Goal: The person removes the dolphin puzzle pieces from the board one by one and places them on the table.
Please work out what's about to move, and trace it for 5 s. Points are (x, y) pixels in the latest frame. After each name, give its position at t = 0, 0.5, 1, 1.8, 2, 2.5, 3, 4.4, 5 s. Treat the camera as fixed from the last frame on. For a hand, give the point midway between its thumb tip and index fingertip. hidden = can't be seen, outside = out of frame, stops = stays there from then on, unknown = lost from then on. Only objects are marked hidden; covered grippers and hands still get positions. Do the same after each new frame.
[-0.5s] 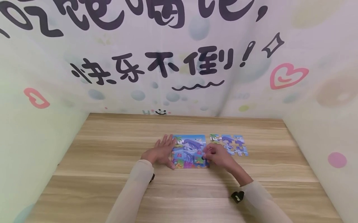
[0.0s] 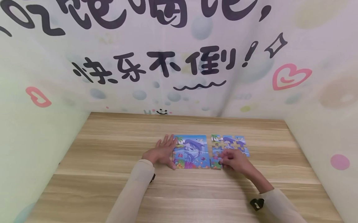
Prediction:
puzzle edge piece with pink coral: (191, 164) (191, 164) (191, 164) (191, 164) (191, 164) (190, 161) (191, 160) (234, 162) (232, 163)
right hand: (219, 160) (222, 159) (221, 160) (202, 157) (194, 159) (192, 161) (193, 158) (235, 159) (234, 162)

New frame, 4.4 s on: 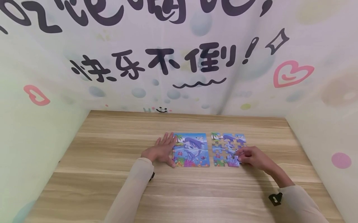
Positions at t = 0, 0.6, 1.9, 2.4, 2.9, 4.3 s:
blue puzzle corner piece with small fish: (204, 161) (204, 161) (202, 161) (202, 158) (208, 154) (248, 162)
right hand: (235, 157) (234, 161) (203, 158) (202, 158) (213, 152) (250, 160)

